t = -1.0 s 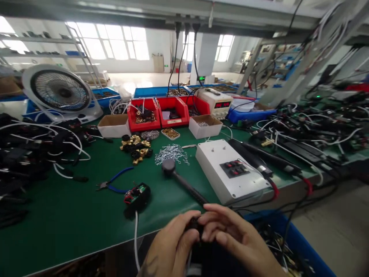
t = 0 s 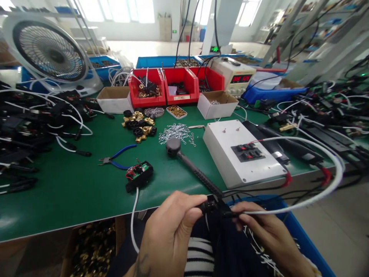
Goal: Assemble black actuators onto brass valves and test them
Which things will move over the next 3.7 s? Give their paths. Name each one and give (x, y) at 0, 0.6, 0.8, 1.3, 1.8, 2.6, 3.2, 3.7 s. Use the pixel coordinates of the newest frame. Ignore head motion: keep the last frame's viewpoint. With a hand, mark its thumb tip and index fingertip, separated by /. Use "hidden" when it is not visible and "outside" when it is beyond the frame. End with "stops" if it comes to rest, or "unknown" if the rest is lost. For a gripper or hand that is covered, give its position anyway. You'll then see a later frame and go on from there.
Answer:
black actuator with white cable: (139, 175) (139, 175) (139, 175) (139, 175) (145, 173) (165, 203) (168, 206) (162, 207)
white test cable with black connector: (329, 189) (312, 180) (310, 181) (297, 195) hidden hidden hidden hidden
left hand: (197, 207)/(208, 200) (201, 218)/(206, 216) (202, 220)/(206, 219) (199, 210)/(196, 201) (156, 176)/(145, 161) (195, 236)/(159, 168) (203, 235)/(168, 167) (201, 228)/(172, 168)
right hand: (236, 211)/(230, 210) (243, 197)/(235, 197) (246, 200)/(235, 200) (230, 205)/(219, 205) (261, 174)/(252, 182) (228, 123)/(223, 132) (215, 157)/(190, 145) (182, 178)/(168, 174)

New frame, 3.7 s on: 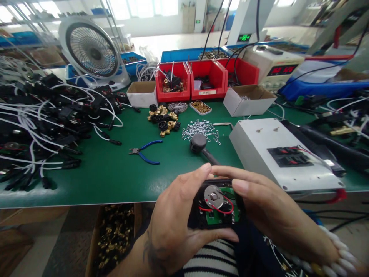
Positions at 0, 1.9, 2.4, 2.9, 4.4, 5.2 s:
black actuator with white cable: (216, 205) hidden hidden (154, 176) (173, 164) (192, 164)
brass valve with black collar: hidden hidden hidden (196, 180) (234, 189) (209, 205)

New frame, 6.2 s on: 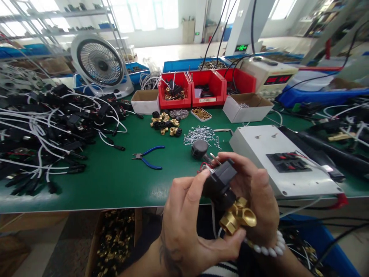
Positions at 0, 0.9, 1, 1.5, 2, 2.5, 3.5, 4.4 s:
black actuator with white cable: (219, 178) (201, 174) (202, 176) (218, 183) (195, 175) (180, 173) (208, 169) (178, 167)
brass valve with black collar: (236, 214) (219, 205) (220, 208) (239, 221) (213, 205) (198, 208) (221, 196) (240, 206)
black mallet: (204, 154) (204, 154) (204, 154) (204, 154) (204, 154) (163, 140) (151, 145) (151, 145)
left hand: (235, 219)/(209, 169) (213, 212)/(192, 169) (216, 214)/(193, 169) (233, 218)/(209, 176) (213, 211)/(186, 170) (194, 215)/(168, 171) (215, 201)/(197, 168) (171, 158)/(174, 151)
right hand: (261, 165)/(223, 155) (254, 134)/(252, 133) (253, 131)/(253, 130) (254, 159)/(222, 160) (224, 155)/(212, 150) (176, 153)/(173, 146) (224, 186)/(202, 162) (237, 228)/(233, 186)

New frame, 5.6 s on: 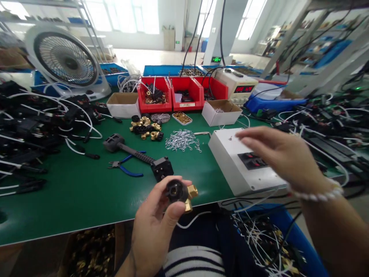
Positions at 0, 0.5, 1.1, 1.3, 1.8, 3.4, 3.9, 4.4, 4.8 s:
brass valve with black collar: (181, 194) (183, 197) (186, 210) (183, 212) (193, 210) (190, 220) (180, 211) (186, 200) (195, 199)
L-shaped metal socket wrench: (202, 133) (202, 133) (198, 133) (204, 128) (228, 158) (199, 215) (213, 119) (203, 127) (203, 127)
left hand: (185, 197)/(183, 180) (193, 205)/(184, 179) (198, 220)/(192, 188) (195, 223)/(189, 189) (204, 224)/(198, 190) (205, 236)/(207, 206) (193, 233)/(189, 190) (183, 211)/(175, 171) (173, 169)/(166, 165)
right hand: (234, 146)/(228, 141) (233, 135)/(231, 141) (193, 123)/(196, 129) (196, 117)/(199, 119) (234, 156)/(220, 152) (199, 216)/(189, 215) (211, 122)/(210, 124) (196, 216)/(187, 191) (203, 201)/(194, 185)

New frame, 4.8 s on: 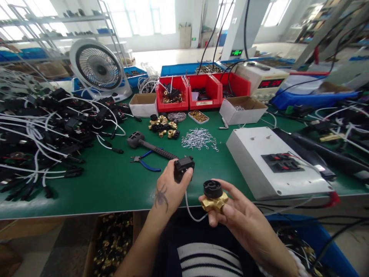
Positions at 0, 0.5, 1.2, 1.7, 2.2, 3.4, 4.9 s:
black actuator with white cable: (184, 168) (197, 167) (210, 168) (219, 177) (213, 177) (210, 184) (199, 181)
brass valve with black collar: (214, 197) (210, 202) (219, 193) (236, 210) (229, 207) (225, 215) (212, 208)
small metal retaining pin: hidden hidden hidden hidden hidden (203, 141) (198, 190)
left hand: (190, 166)/(183, 162) (185, 170)/(189, 151) (228, 210)/(201, 155) (235, 216)/(209, 167) (231, 214)/(204, 170) (220, 221)/(202, 176) (213, 212)/(190, 167)
right hand: (222, 200)/(213, 184) (218, 205)/(208, 186) (226, 187)/(216, 177) (263, 166)/(227, 153) (238, 156)/(214, 160) (202, 147)/(203, 144) (208, 184)/(205, 192)

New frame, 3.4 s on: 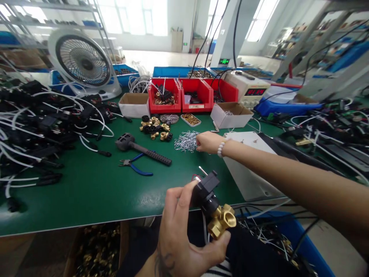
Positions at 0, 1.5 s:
black actuator with white cable: (205, 188) (192, 186)
brass valve with black collar: (221, 219) (209, 214)
small metal retaining pin: (196, 143) (196, 196)
left hand: (215, 225)/(198, 181) (209, 217)/(186, 172)
right hand: (195, 149)/(196, 146) (206, 189)/(203, 199)

